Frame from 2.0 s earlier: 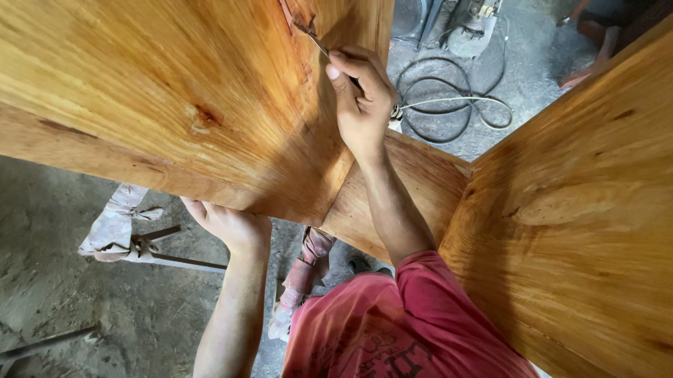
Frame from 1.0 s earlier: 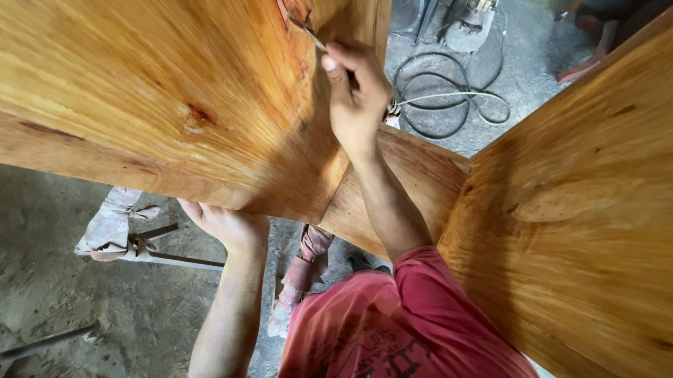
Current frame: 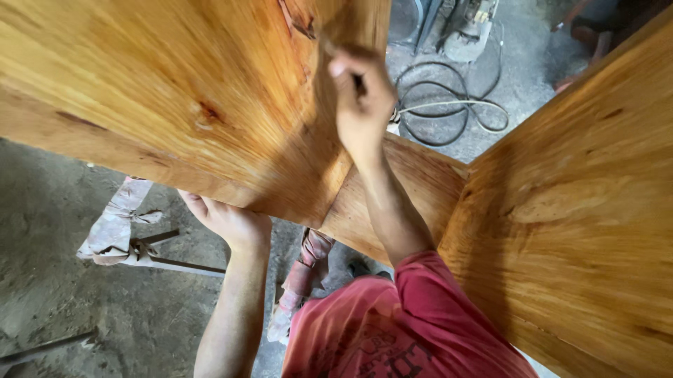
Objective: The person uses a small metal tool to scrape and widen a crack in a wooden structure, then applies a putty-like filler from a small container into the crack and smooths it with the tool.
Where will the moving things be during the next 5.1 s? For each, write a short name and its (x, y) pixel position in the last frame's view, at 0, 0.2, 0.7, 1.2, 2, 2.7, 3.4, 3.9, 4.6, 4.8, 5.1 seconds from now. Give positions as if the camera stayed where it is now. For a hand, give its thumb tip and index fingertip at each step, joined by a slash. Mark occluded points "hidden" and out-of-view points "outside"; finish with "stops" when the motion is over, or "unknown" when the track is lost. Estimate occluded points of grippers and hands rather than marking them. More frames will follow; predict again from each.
small flat metal scraper tool: (329, 47) (341, 36) (314, 43) (313, 45) (321, 41) (331, 39) (323, 37) (328, 47) (342, 199) (376, 246) (361, 265)
torn cardboard piece with putty: hidden hidden hidden hidden (88, 159) (83, 156) (88, 159) (89, 162) (203, 250) (217, 289) (232, 345)
left hand: (207, 181)/(193, 163) (205, 180)/(189, 162) (200, 179)/(185, 160) (203, 175)/(191, 156) (193, 178)/(195, 165) (186, 181)/(195, 172) (189, 181)/(200, 172) (191, 181)/(195, 168) (214, 272)/(222, 273) (228, 311)/(238, 306) (243, 362)/(253, 361)
right hand: (336, 64)/(333, 62) (346, 59)/(346, 48) (326, 60)/(325, 55) (326, 63)/(326, 54) (332, 54)/(334, 44) (352, 55)/(341, 46) (343, 53)/(332, 39) (340, 56)/(336, 47) (329, 209)/(331, 191) (353, 243)/(366, 249) (340, 273)/(345, 270)

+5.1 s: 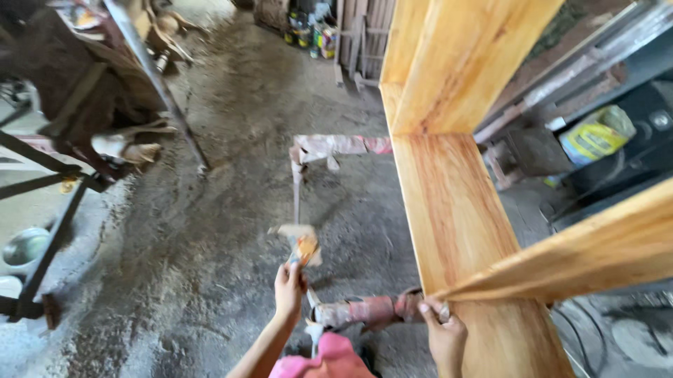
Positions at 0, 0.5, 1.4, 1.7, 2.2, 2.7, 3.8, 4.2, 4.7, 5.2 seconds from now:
small flat metal scraper tool: (443, 312) (337, 322) (399, 285) (406, 292) (421, 301) (441, 312) (396, 297) (395, 300) (475, 309) (607, 218)
torn cardboard piece with putty: (302, 246) (331, 267) (309, 247) (332, 256) (375, 270) (380, 262) (385, 256) (388, 259) (372, 252) (372, 250)
left hand: (294, 262)/(297, 270) (320, 282)/(329, 284) (297, 264)/(301, 267) (309, 261)/(317, 264) (358, 278)/(365, 279) (353, 266)/(360, 269) (359, 265)/(367, 271) (361, 266)/(369, 271) (347, 259)/(354, 259) (349, 255)/(355, 256)
right hand: (423, 297)/(424, 301) (330, 333)/(326, 320) (380, 283)/(382, 283) (395, 299)/(404, 295) (443, 350)/(443, 344) (432, 329)/(442, 318) (398, 317)/(403, 308) (398, 321)/(404, 312) (470, 324)/(478, 321) (588, 231)/(611, 225)

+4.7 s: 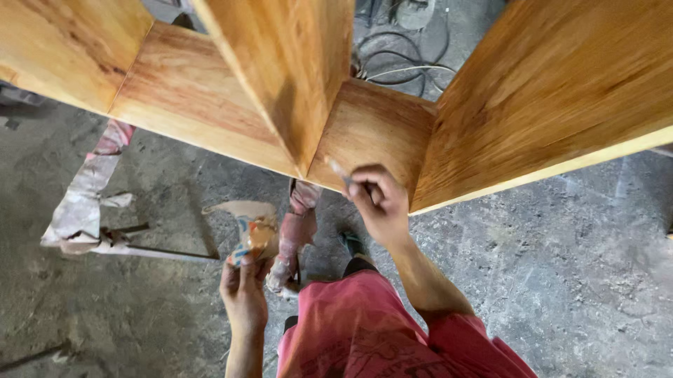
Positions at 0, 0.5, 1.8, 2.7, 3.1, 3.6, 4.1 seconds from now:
small flat metal scraper tool: (343, 175) (326, 10) outside outside outside outside outside
torn cardboard piece with putty: (253, 230) (254, 226) (260, 231) (285, 245) (273, 197) (277, 195) (280, 196)
left hand: (246, 261)/(251, 252) (246, 254)/(250, 247) (255, 258)/(256, 251) (276, 263)/(277, 261) (273, 211)/(277, 214) (276, 208)/(280, 209) (281, 209)/(285, 211)
right hand: (352, 188)/(353, 179) (329, 33)/(333, 11) (313, 16)/outside (321, 17)/outside (315, 18)/outside (316, 25)/outside (315, 11)/outside

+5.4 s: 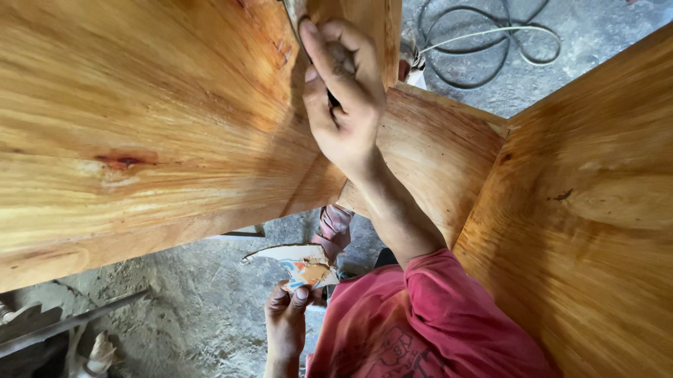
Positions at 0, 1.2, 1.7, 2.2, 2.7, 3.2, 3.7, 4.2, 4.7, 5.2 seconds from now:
small flat metal scraper tool: (298, 17) (296, 9) (317, 66) (284, 83) (317, 69) (303, 56) (321, 70) (316, 225) (294, 287) (298, 293)
torn cardboard piece with putty: (304, 267) (302, 265) (302, 267) (300, 268) (297, 268) (298, 267) (297, 269) (293, 263) (258, 268) (260, 267)
left hand: (303, 290)/(307, 284) (302, 289)/(305, 282) (300, 292)/(304, 284) (299, 293)/(303, 286) (296, 294)/(301, 289) (296, 293)/(300, 288) (294, 294)/(299, 287) (272, 301)/(281, 295) (248, 310)/(257, 300) (245, 306)/(254, 300)
right hand: (320, 71)/(311, 32) (317, 55)/(305, 24) (313, 101)/(324, 72) (279, 101)/(292, 56) (323, 93)/(326, 45) (309, 79)/(316, 37) (329, 89)/(334, 45) (325, 228)/(319, 223) (324, 289)/(306, 286) (318, 293)/(303, 290)

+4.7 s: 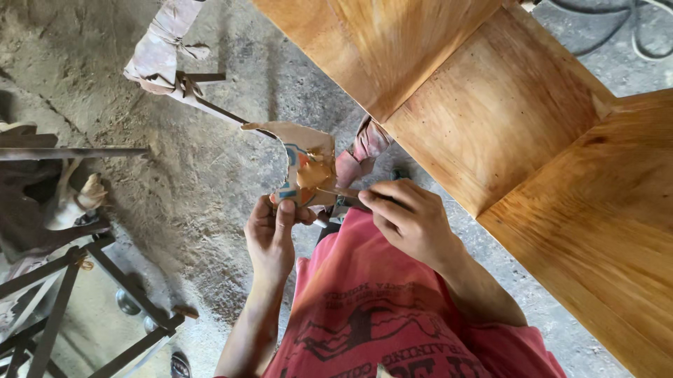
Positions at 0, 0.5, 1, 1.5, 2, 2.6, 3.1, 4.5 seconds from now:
small flat metal scraper tool: (347, 193) (351, 200) outside outside outside outside outside hidden
torn cardboard piece with putty: (307, 166) (307, 166) (324, 196) (318, 195) (324, 194) stops
left hand: (286, 202)/(294, 197) (282, 198)/(289, 197) (300, 220)/(307, 215) (298, 217)/(307, 214) (303, 216)/(311, 213) stops
right hand: (374, 207)/(364, 194) (369, 208)/(359, 198) outside outside outside outside outside outside

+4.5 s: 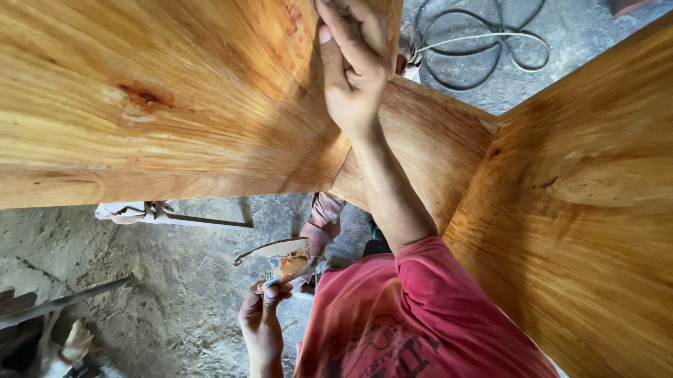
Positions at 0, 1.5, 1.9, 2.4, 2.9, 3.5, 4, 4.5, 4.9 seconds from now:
small flat metal scraper tool: hidden (322, 7) (291, 54) (282, 33) (306, 23) (305, 41) (300, 42) (289, 64) (291, 251)
torn cardboard piece with putty: (285, 260) (284, 262) (286, 262) (286, 262) (288, 261) (283, 261) (285, 260) (275, 255) (211, 248)
left hand: (270, 288)/(277, 281) (270, 292)/(278, 285) (271, 291)/(279, 284) (271, 291)/(279, 284) (272, 290)/(279, 281) (269, 290)/(277, 283) (271, 290)/(279, 282) (257, 287)/(267, 281) (191, 290)/(205, 276)
right hand: (327, 28)/(323, 3) (322, 56)/(316, 18) (287, 71)/(303, 31) (285, 70)/(296, 29) (308, 56)/(317, 20) (312, 75)/(319, 39) (305, 78)/(313, 45) (305, 99)/(306, 60) (276, 241)/(266, 235)

